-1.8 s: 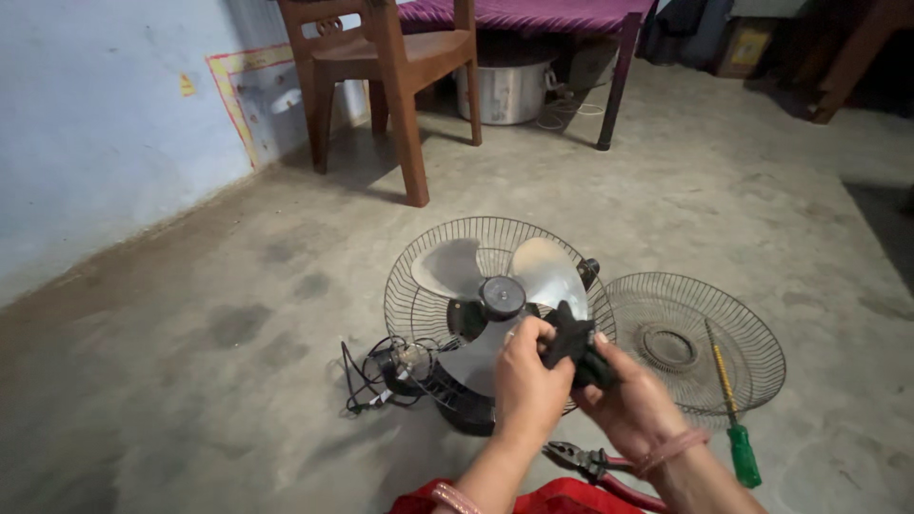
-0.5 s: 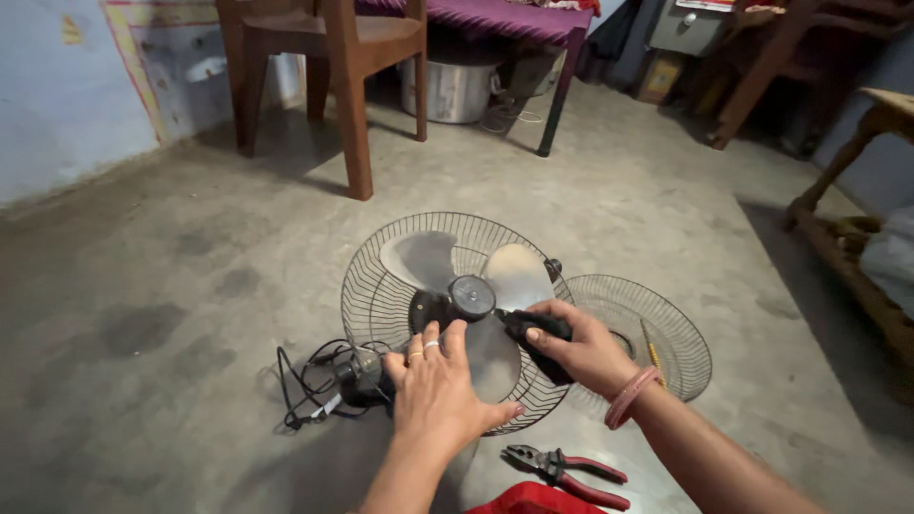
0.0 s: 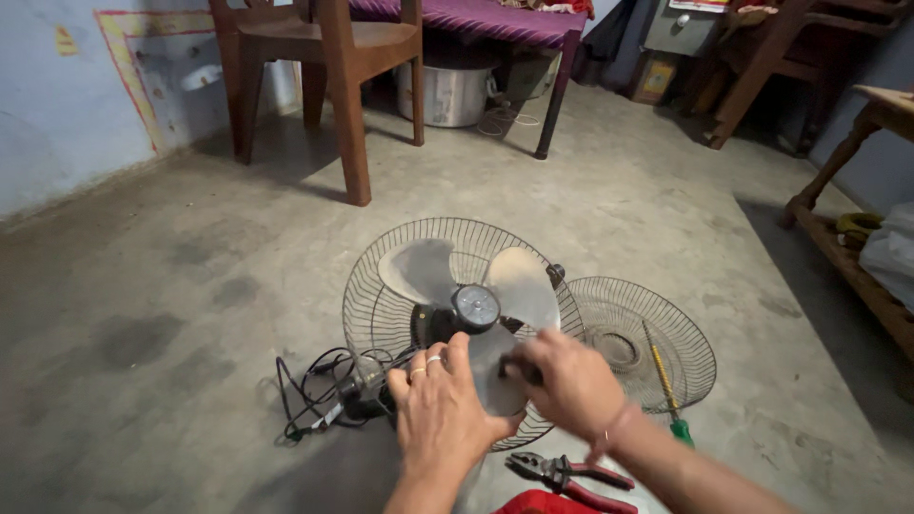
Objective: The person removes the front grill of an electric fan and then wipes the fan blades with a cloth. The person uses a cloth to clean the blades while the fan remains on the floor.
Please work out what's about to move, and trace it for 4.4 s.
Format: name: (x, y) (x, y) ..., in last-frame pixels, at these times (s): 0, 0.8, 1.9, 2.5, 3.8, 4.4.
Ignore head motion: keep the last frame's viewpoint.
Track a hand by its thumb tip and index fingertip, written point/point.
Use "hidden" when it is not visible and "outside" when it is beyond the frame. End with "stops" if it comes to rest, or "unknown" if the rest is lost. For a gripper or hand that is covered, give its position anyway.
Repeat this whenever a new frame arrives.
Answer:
black cloth: (523, 370) (531, 393) (484, 381) (482, 378) (467, 307) (481, 312)
left hand: (520, 415)/(460, 330) (523, 410)/(458, 331) (498, 412)/(460, 325) (505, 416)/(458, 322) (506, 433)/(449, 348) (510, 430)/(451, 341)
right hand: (511, 373)/(514, 357) (526, 399)/(521, 380) (486, 395)/(483, 367) (488, 387)/(476, 366) (471, 316)/(462, 300) (474, 323)/(478, 309)

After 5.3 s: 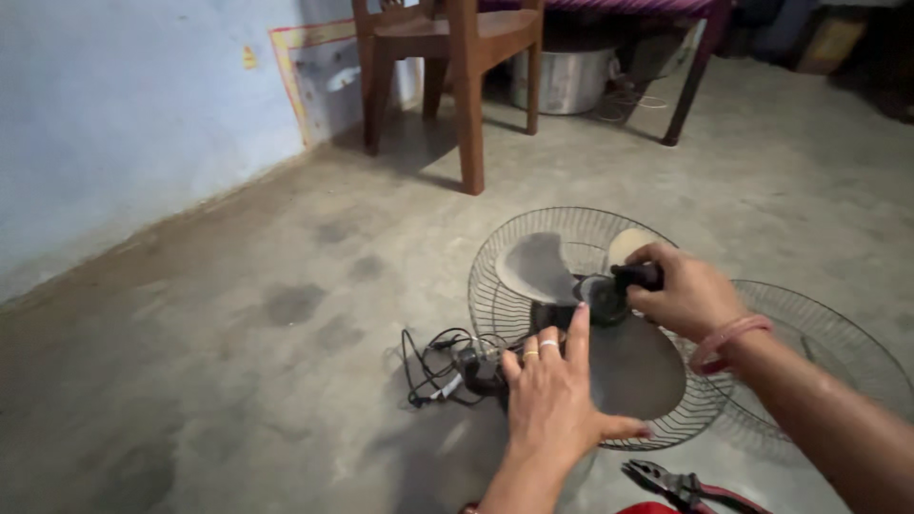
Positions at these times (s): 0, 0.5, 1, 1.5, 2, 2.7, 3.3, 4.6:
black cloth: (636, 277) (622, 306) (599, 287) (602, 303) (595, 293) (595, 297) (593, 295) (606, 301)
left hand: (649, 436)/(575, 303) (544, 319)/(524, 270) (532, 311)/(525, 288) (537, 313)/(524, 292) (537, 315)/(526, 297) (537, 317)/(526, 299) (538, 315)/(527, 296) (546, 322)/(524, 298)
right hand: (632, 296)/(634, 266) (631, 324)/(601, 299) (618, 290)/(602, 276) (609, 315)/(594, 300) (610, 291)/(600, 277) (608, 290)/(600, 277) (612, 292)/(602, 274) (625, 304)/(602, 278)

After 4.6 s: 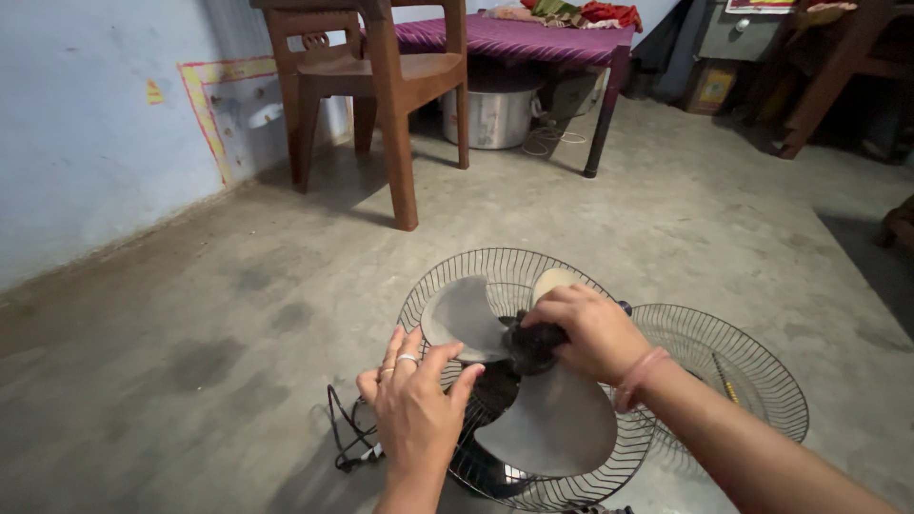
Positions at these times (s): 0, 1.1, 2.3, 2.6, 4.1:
black cloth: (536, 343) (689, 403) (624, 384) (615, 451) (615, 371)
electric fan with three grey blades: (526, 344) (552, 346) (536, 348) stops
left hand: (476, 370)/(453, 347) (592, 392)/(560, 338) (488, 410)/(486, 380) (486, 401)/(481, 384) (561, 438)/(502, 381)
right hand: (554, 344)/(530, 319) (688, 396)/(685, 368) (647, 402)/(627, 368) (600, 452)/(585, 412) (623, 374)/(620, 349)

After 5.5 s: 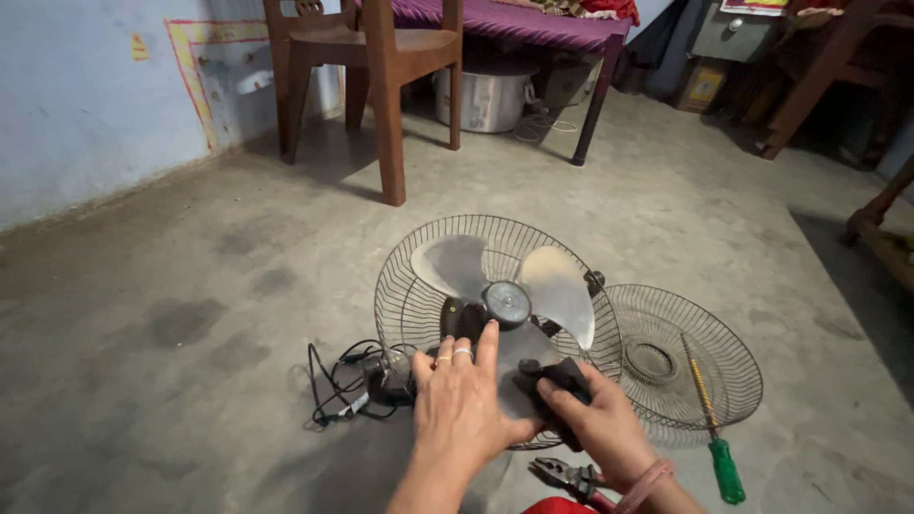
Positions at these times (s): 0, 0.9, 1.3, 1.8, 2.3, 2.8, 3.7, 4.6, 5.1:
black cloth: (560, 390) (587, 355) (562, 394) (571, 376) (583, 378) (619, 355) (534, 334) (527, 392) (512, 387)
left hand: (537, 428)/(488, 318) (556, 419)/(510, 311) (555, 412)/(509, 307) (549, 423)/(518, 318) (573, 405)/(496, 303) (474, 345)/(465, 307) (538, 410)/(483, 307) (531, 410)/(482, 314) (534, 411)/(483, 298)
right hand: (544, 390)/(542, 376) (572, 357)/(564, 338) (578, 404)/(561, 376) (573, 389)/(562, 364) (578, 361)/(567, 357) (616, 341)/(610, 345) (536, 347)/(526, 320) (546, 395)/(531, 377) (524, 394)/(511, 373)

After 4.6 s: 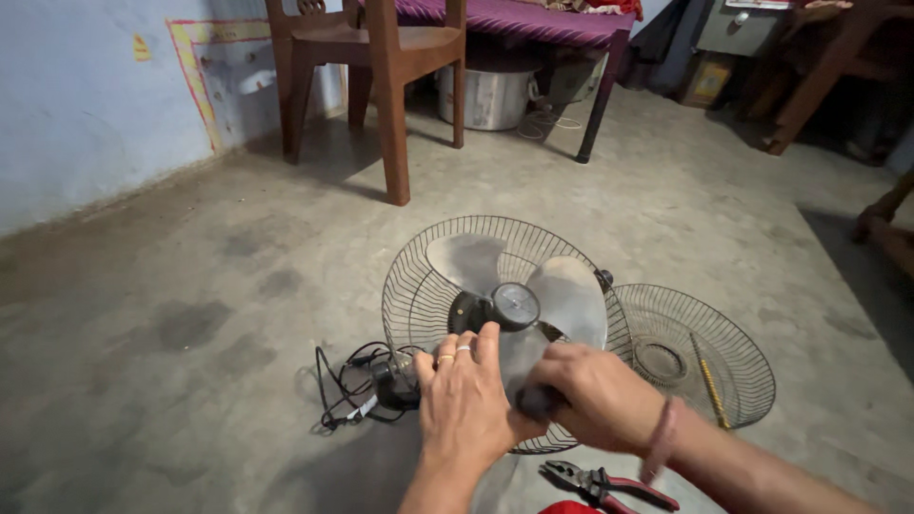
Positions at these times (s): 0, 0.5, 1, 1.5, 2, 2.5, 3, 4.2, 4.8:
black cloth: (538, 401) (523, 396) (522, 383) (610, 318) (517, 335) (556, 318) (571, 275) (569, 341) (605, 355)
electric fan with three grey blades: (514, 306) (518, 304) (522, 303) (518, 304) (516, 303) (512, 306) (516, 305) (514, 306) (548, 308)
left hand: (544, 420)/(491, 322) (546, 422)/(492, 306) (552, 422)/(491, 301) (555, 421)/(491, 299) (555, 422)/(486, 306) (550, 419)/(482, 302) (552, 420)/(484, 304) (550, 426)/(483, 311) (536, 362)/(520, 328)
right hand: (558, 403)/(543, 386) (535, 403)/(521, 382) (533, 381)/(517, 366) (599, 330)/(598, 309) (530, 354)/(509, 324) (563, 331)/(547, 305) (566, 283)/(564, 261) (555, 343)/(546, 327) (624, 334)/(606, 322)

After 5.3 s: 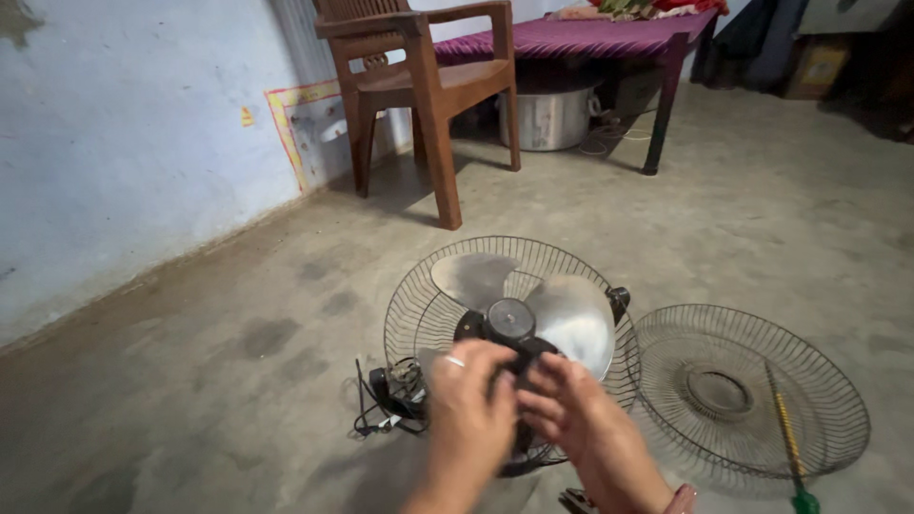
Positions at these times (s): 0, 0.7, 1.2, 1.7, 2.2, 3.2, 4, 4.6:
black cloth: (526, 366) (453, 369) (453, 383) (485, 411) (473, 404) (499, 420) (506, 393) (523, 374)
electric fan with three grey blades: (510, 320) (505, 320) (506, 324) (505, 323) (508, 324) (492, 336) (503, 333) (502, 329)
left hand: (506, 376)/(506, 352) (451, 385)/(457, 367) (434, 397)/(454, 386) (477, 435)/(488, 422) (464, 421)/(474, 410) (507, 452)/(500, 436) (513, 436)/(510, 406) (528, 437)/(528, 388)
right hand: (579, 365)/(542, 357) (520, 387)/(513, 370) (522, 393)/(514, 370) (520, 396)/(509, 371) (532, 388)/(513, 374) (610, 354)/(494, 376) (598, 362)/(503, 369) (611, 353)/(505, 359)

